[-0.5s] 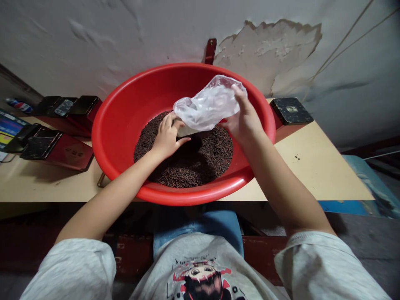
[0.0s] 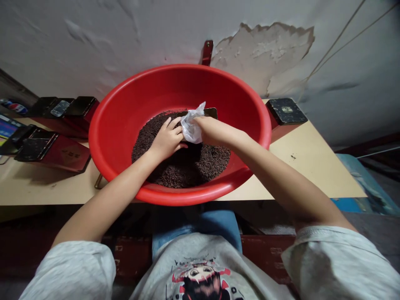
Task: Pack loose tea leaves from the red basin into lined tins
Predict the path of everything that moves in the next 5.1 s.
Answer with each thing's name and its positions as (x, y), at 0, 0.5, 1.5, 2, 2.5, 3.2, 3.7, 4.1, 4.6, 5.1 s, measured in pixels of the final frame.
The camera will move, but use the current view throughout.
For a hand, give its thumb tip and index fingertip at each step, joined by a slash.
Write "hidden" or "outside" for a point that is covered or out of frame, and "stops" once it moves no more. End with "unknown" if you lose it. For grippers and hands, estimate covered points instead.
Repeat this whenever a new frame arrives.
red rectangular tea tin: (201, 127) (201, 128) (201, 138) (199, 138) (200, 136) (199, 125) (195, 130) (192, 129) (195, 129) (196, 128)
clear plastic liner bag: (193, 123) (197, 126) (205, 131) (205, 132) (201, 130) (199, 126) (195, 127) (192, 124) (193, 122) (195, 122)
left hand: (186, 143)/(186, 137) (191, 148)/(188, 148) (194, 147)/(189, 151) (193, 148)/(199, 141) (194, 151)/(191, 147) (184, 141)/(181, 140) (180, 125)/(171, 121) (172, 115)/(166, 126) (177, 106)/(180, 115) (174, 119)/(174, 122)

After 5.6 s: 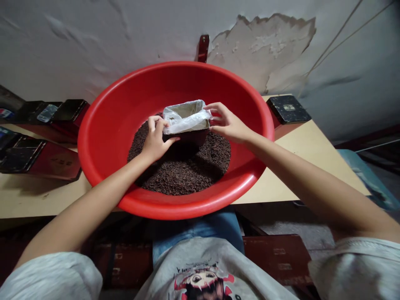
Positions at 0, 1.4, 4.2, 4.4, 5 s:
red rectangular tea tin: (187, 125) (192, 126) (188, 140) (192, 141) (195, 146)
clear plastic liner bag: (186, 118) (191, 121) (187, 135) (193, 139) (192, 149)
left hand: (176, 138)/(168, 130) (174, 139)/(172, 144) (202, 147)/(201, 148) (184, 140)/(182, 128) (179, 137)/(181, 134)
right hand: (206, 128)/(207, 113) (214, 130)/(211, 130) (208, 145)/(205, 135) (210, 140)/(212, 116) (194, 157)/(182, 145)

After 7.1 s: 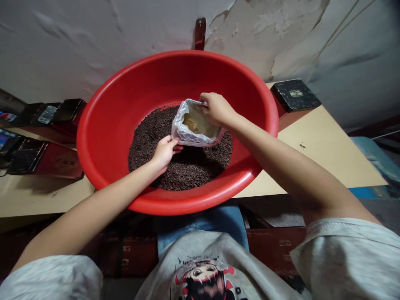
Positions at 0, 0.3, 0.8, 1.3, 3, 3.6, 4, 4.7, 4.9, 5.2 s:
red rectangular tea tin: (198, 125) (200, 124) (198, 122) (195, 122) (165, 118) (163, 115) (163, 115) (164, 117) (164, 118) (162, 115)
clear plastic liner bag: (198, 123) (199, 122) (197, 120) (194, 120) (169, 121) (166, 118) stops
left hand: (177, 140)/(179, 140) (181, 139)/(182, 135) (206, 147)/(201, 151) (196, 147)/(193, 153) (153, 126)/(151, 123) stops

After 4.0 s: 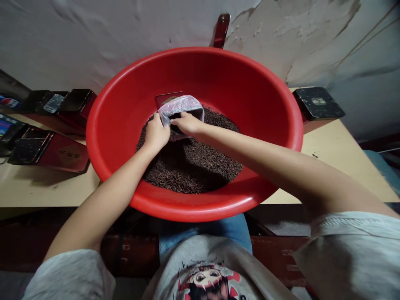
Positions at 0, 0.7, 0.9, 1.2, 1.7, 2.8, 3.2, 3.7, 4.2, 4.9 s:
right hand: (171, 121)/(173, 123) (184, 170)/(190, 155) (182, 169)/(185, 167) (184, 114)/(176, 119) (176, 157)/(187, 144) (172, 119)/(170, 121) (168, 165)/(179, 138) (183, 172)/(189, 165) unknown

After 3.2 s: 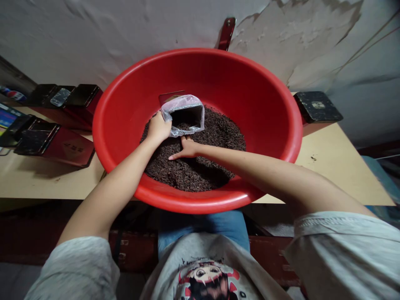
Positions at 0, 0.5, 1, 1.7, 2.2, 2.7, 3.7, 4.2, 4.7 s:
right hand: (170, 162)/(182, 136) (185, 169)/(191, 163) unknown

